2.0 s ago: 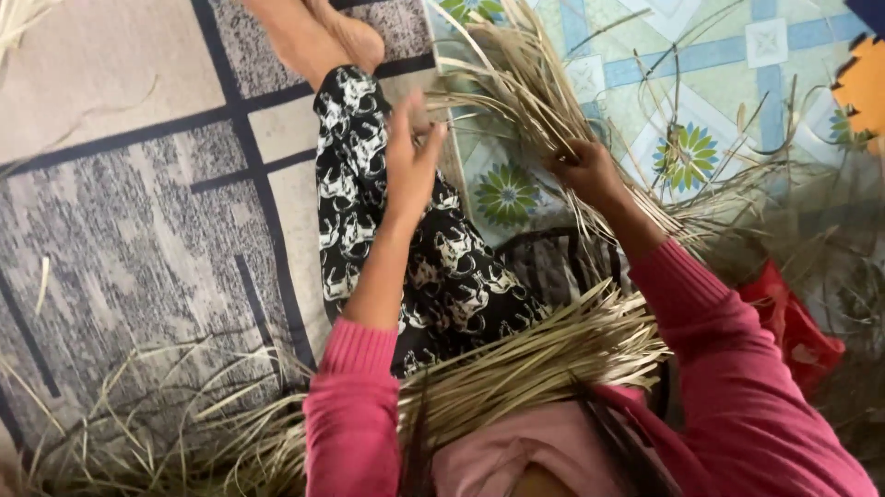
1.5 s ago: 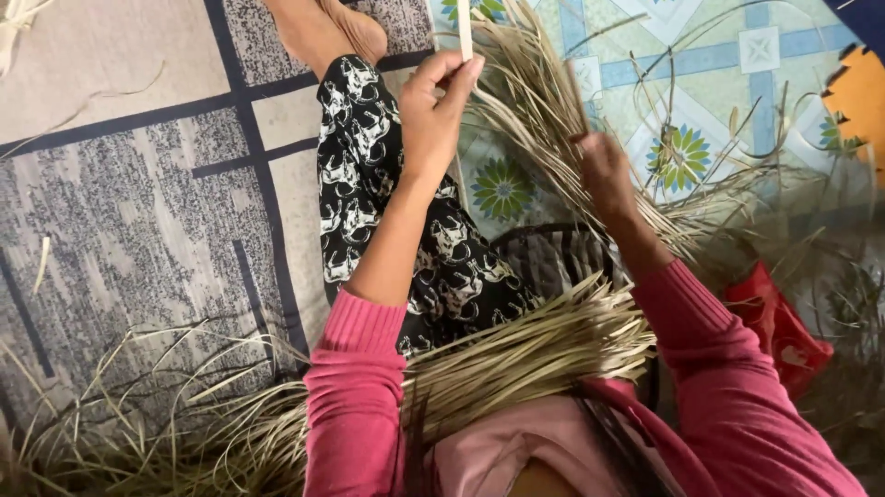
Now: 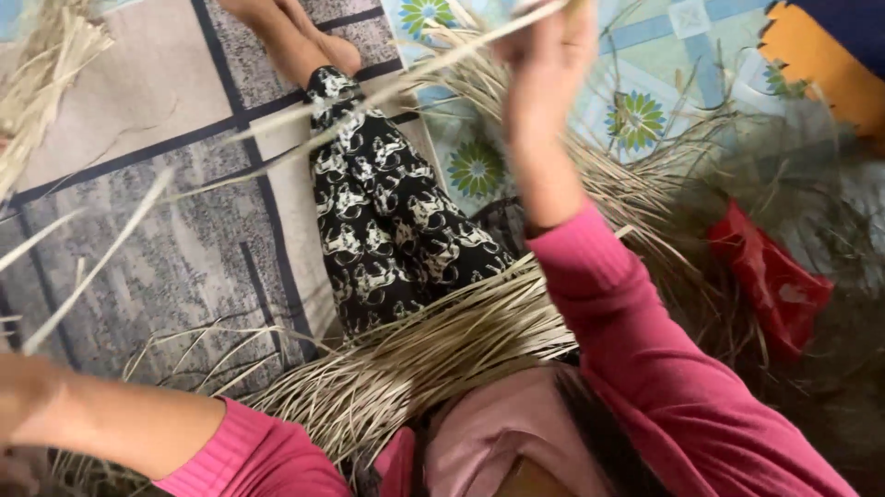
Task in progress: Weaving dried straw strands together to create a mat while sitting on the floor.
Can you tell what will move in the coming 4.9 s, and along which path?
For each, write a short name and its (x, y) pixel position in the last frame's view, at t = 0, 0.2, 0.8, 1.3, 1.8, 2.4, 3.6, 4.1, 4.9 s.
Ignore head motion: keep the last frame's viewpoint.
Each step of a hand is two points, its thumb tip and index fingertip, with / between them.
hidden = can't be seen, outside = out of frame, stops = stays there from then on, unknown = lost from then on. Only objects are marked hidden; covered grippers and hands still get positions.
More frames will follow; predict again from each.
flat bamboo scraper: (573, 14) (313, 97) (426, 137) (502, 118) (472, 172) (501, 129) (539, 174) (516, 178) (480, 184)
long split straw strand: (373, 99) (354, 132) (295, 236) (499, 170) (498, 203) (505, 189) (489, 225) (491, 219) (496, 209)
right hand: (538, 17)/outside (349, 126)/(341, 73) (441, 178)/(448, 145) (492, 200)/(491, 165) (483, 210)/(485, 221) (483, 206)/(484, 197) (563, 185)/(554, 223) (593, 198)/(590, 223) (481, 219)/(475, 238)

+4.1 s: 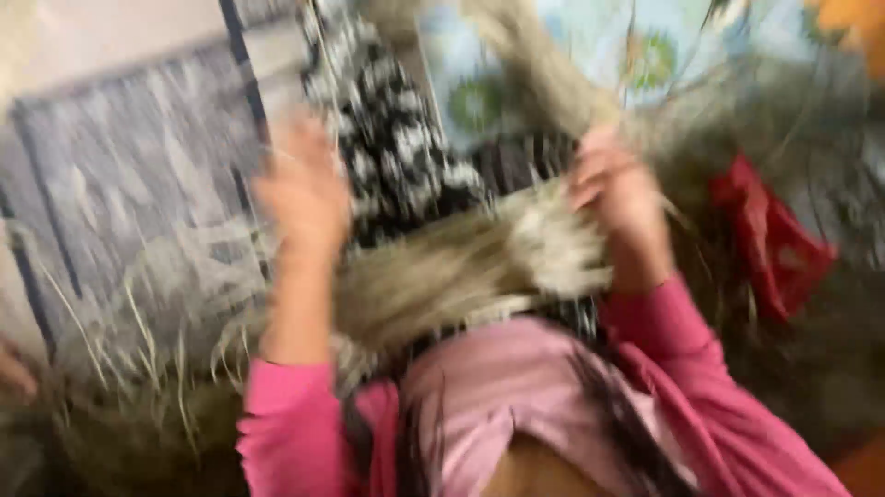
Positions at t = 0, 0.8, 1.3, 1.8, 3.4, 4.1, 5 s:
flat bamboo scraper: (513, 139) (475, 145) (462, 153) hidden (603, 101) (490, 139) (447, 151)
long split straw strand: (485, 182) (490, 171) (492, 177) (435, 191) hidden (501, 132) (496, 151)
left hand: (318, 165)/(311, 139) (457, 185)/(457, 188) (467, 194)/(467, 197) (375, 196)/(386, 201) unknown
right hand: (597, 166)/(594, 193) (475, 182)/(469, 202) (476, 180)/(471, 210) (643, 122)/(632, 154) (600, 132)/(584, 159) (494, 172)/(493, 190) (464, 182)/(458, 201)

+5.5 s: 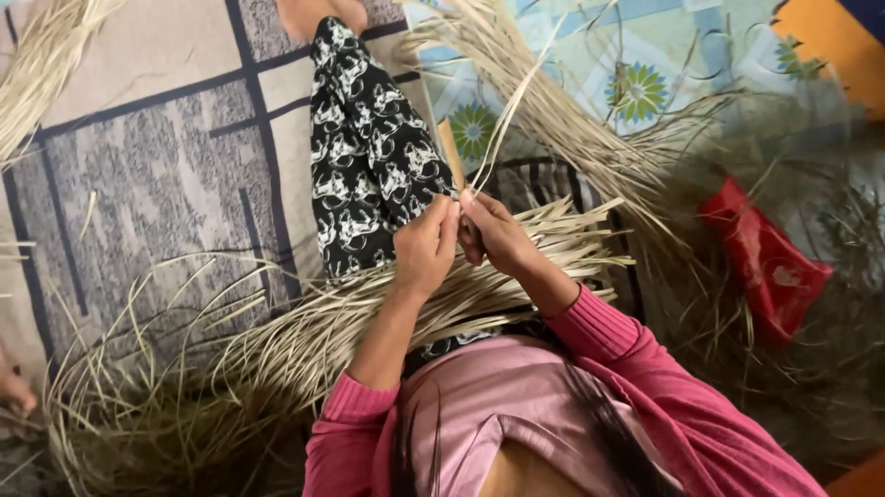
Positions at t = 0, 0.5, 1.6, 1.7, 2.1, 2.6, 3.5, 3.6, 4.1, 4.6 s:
flat bamboo scraper: (454, 163) (441, 180) (472, 151) (473, 155) (460, 163) (617, 84) (466, 156) (472, 157) (466, 160) (461, 153)
long split straw strand: (487, 168) (470, 193) (483, 148) (488, 146) (496, 176) (500, 175) (499, 194) (499, 196) (492, 207) (503, 202)
left hand: (460, 205)/(457, 222) (453, 219)/(456, 230) (462, 174)/(468, 186) (461, 172)/(470, 188) (469, 199)/(472, 208) (408, 204)/(415, 208) (458, 197)/(463, 218) (469, 204)/(473, 222) (446, 210)/(447, 221) (465, 203)/(469, 212)
right hand: (466, 190)/(463, 216) (473, 189)/(480, 240) (549, 164)/(466, 191) (519, 160)/(465, 193) (481, 186)/(482, 219) (631, 112)/(620, 157) (477, 219)/(463, 212) (485, 202)/(470, 207) (499, 165)/(507, 207) (487, 194)/(484, 231)

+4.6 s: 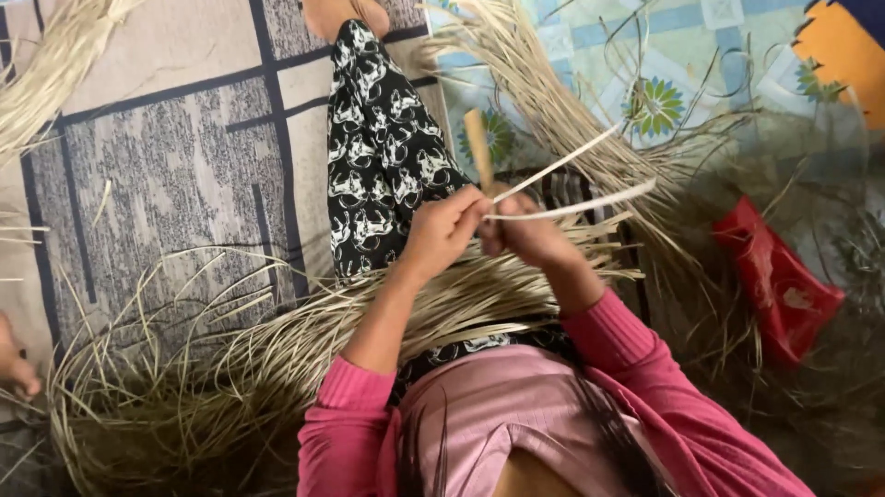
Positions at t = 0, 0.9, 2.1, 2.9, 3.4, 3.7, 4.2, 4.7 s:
flat bamboo scraper: (481, 157) (492, 155) (480, 161) (506, 168) (487, 166) (475, 164) (600, 120) (483, 162)
long split straw strand: (520, 207) (501, 168) (515, 188) (495, 209) (487, 149) (516, 182) (504, 181) (509, 174)
left hand: (482, 206)/(485, 215) (464, 191)/(464, 197) (482, 203)/(490, 211) (467, 212)/(463, 233) (441, 185)/(449, 196) (480, 207)/(477, 221) (411, 204)/(413, 214) (467, 179)/(476, 167)
right hand: (504, 198)/(498, 235) (495, 207)/(497, 214) (493, 188)/(479, 211) (531, 177)/(535, 219) (584, 156)/(545, 181) (496, 184)/(498, 221) (622, 126)/(612, 171) (500, 165)/(480, 199)

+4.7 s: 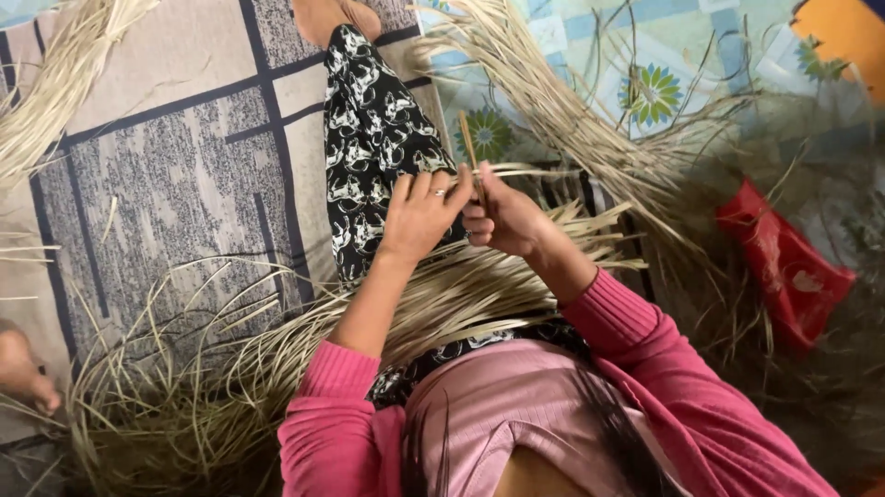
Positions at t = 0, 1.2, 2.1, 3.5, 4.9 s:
flat bamboo scraper: (472, 157) (491, 154) (463, 168) (470, 172) (522, 153)
long split straw strand: (498, 168) (477, 204) (508, 202) (496, 190) (479, 235)
left hand: (455, 176)/(463, 164) (434, 216)/(445, 230) (470, 212)/(471, 229) (454, 217)/(454, 219) (393, 271)/(400, 276)
right hand: (489, 159)/(472, 195) (514, 166)/(524, 208) (491, 189)/(484, 224) (496, 189)/(503, 224) (546, 169)/(543, 208)

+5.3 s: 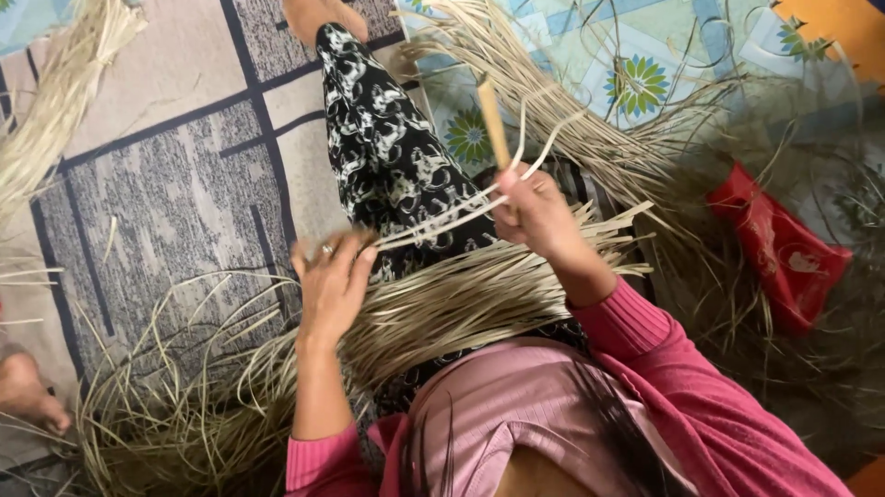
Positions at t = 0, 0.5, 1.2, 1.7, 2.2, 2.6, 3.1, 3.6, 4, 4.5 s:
flat bamboo scraper: (495, 133) (437, 183) (442, 184) (527, 127) (489, 139) (478, 143) (468, 157) (712, 22) (454, 155) (455, 162)
long split straw strand: (449, 221) (468, 206) (478, 205) (493, 203) (480, 166) (503, 169) (498, 170) (546, 139) (478, 174) (501, 166)
left hand: (373, 241)/(374, 238) (448, 240)/(457, 233) (461, 231)/(467, 244) (430, 235)/(433, 243) (451, 194)/(460, 206) (475, 192)/(479, 199) (486, 192)/(488, 209) (458, 199)/(461, 202) (457, 194)/(465, 206) (459, 193)/(461, 210)
right hand: (509, 169)/(503, 197) (452, 213)/(452, 234) (474, 206)/(470, 237) (562, 143)/(564, 186) (523, 206)/(508, 209) (479, 189)/(476, 192) (491, 175)/(500, 214) (731, 24)/(703, 81) (466, 178)/(473, 207) (619, 98)/(632, 127)

